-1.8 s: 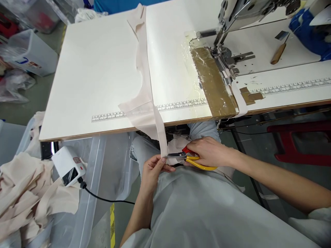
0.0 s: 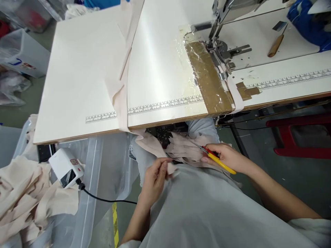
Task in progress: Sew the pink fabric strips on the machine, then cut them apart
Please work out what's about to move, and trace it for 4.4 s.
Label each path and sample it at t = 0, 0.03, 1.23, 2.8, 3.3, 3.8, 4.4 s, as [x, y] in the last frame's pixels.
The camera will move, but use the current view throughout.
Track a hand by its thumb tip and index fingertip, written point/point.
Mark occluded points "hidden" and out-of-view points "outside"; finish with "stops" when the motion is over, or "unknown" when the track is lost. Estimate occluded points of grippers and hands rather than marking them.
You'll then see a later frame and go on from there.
red and yellow scissors: [213, 156] [212, 156] [198, 158] hidden outside [272, 167] [208, 160]
chain of sewn pink fabric strips: [121, 96] [122, 97] [131, 94] [128, 102] [147, 58] [158, 80] [167, 99]
left hand: [164, 161]/[167, 156] [169, 162]/[173, 155] [173, 152]/[173, 160] [124, 56]/[125, 52] unknown
right hand: [199, 159]/[216, 158] [199, 160]/[215, 158] [189, 164]/[204, 159] unknown

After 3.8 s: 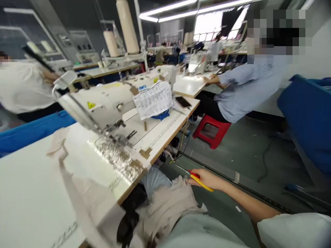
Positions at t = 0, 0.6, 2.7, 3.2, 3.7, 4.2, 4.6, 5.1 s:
red and yellow scissors: [197, 178] [160, 218] hidden hidden [175, 203] [163, 210] [161, 216] [163, 218]
chain of sewn pink fabric strips: [78, 189] [97, 195] hidden hidden [31, 235] [29, 240] [29, 247] outside
right hand: [189, 181]/[197, 180] [155, 242]/[164, 219] [166, 222]/[169, 215] [164, 221]/[167, 216] [166, 220]/[176, 208] [157, 227]/[167, 212] [155, 234]/[166, 218] [161, 221]/[167, 215]

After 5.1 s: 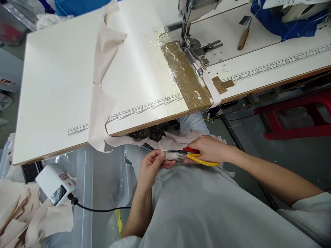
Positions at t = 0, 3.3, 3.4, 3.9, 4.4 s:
red and yellow scissors: [193, 155] [212, 157] [207, 164] [188, 155] [182, 154]
chain of sewn pink fabric strips: [100, 108] [137, 106] [141, 100] [138, 94] [137, 93]
left hand: [168, 152]/[166, 155] [168, 150]/[169, 149] [162, 159]/[163, 162] [156, 160]/[157, 160] [154, 159]/[155, 161]
right hand: [190, 156]/[197, 156] [202, 163]/[208, 163] [193, 170]/[203, 166] [178, 165]/[192, 157] [177, 156]/[184, 153]

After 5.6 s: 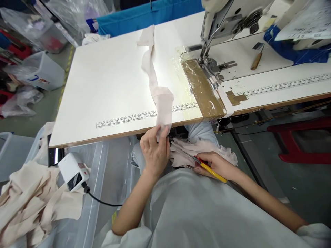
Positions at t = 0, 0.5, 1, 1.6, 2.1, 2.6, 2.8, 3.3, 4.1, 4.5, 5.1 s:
red and yellow scissors: [205, 165] [206, 163] [206, 161] [208, 163] [217, 155] [220, 161] [216, 158] [205, 157] [202, 159] [200, 155] [216, 159]
chain of sewn pink fabric strips: [157, 90] [156, 85] [140, 93] [134, 102] [134, 101] [135, 99] [138, 97] [137, 98] [137, 98] [136, 96] [134, 109]
left hand: [164, 139]/[166, 131] [167, 128]/[165, 127] [127, 140]/[124, 136] [113, 169]/[118, 174] unknown
right hand: [193, 168]/[207, 167] [194, 167]/[206, 167] [194, 167]/[206, 167] [196, 166]/[209, 167] [204, 159]/[212, 160] [207, 162]/[219, 165] [204, 161]/[216, 161] [196, 163]/[208, 161] [194, 161]/[204, 160] [188, 160]/[200, 157] [202, 159]/[206, 162]

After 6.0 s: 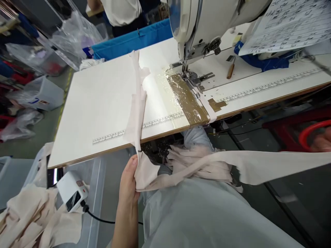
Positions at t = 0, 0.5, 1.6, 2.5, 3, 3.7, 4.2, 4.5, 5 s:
red and yellow scissors: hidden hidden [188, 166] [185, 168] [197, 168] [203, 167] [199, 166] [196, 167] [196, 168]
chain of sewn pink fabric strips: [137, 131] [147, 115] [150, 112] [150, 111] [151, 108] [137, 112] stops
left hand: [137, 158]/[142, 157] [161, 163]/[162, 165] [162, 167]/[165, 171] [166, 168]/[167, 174] [157, 151]/[157, 152] [173, 165]/[173, 168] [171, 162]/[173, 168] [170, 163]/[171, 170] [171, 163]/[172, 171]

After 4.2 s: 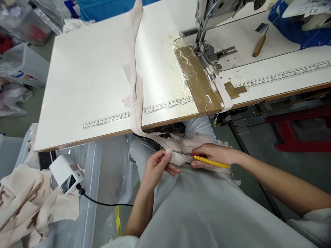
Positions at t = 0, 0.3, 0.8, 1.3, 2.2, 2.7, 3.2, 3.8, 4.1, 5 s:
red and yellow scissors: [202, 158] [199, 159] [198, 160] [192, 158] [254, 146] outside [252, 160] [187, 158] [185, 156] [185, 155]
chain of sewn pink fabric strips: [136, 93] [136, 94] [135, 92] [136, 94] [143, 106] [141, 116] [150, 92] stops
left hand: [173, 153]/[173, 159] [171, 154]/[172, 161] [172, 154]/[172, 162] [179, 153]/[178, 156] [128, 68]/[125, 70] [121, 100]/[124, 105] [156, 158]/[160, 159] [152, 158]/[153, 156] [147, 156]/[148, 153] [157, 158]/[159, 159]
right hand: [190, 164]/[204, 161] [188, 166]/[203, 161] [186, 166]/[202, 161] [180, 159]/[191, 158] [229, 147]/[227, 153] outside unknown

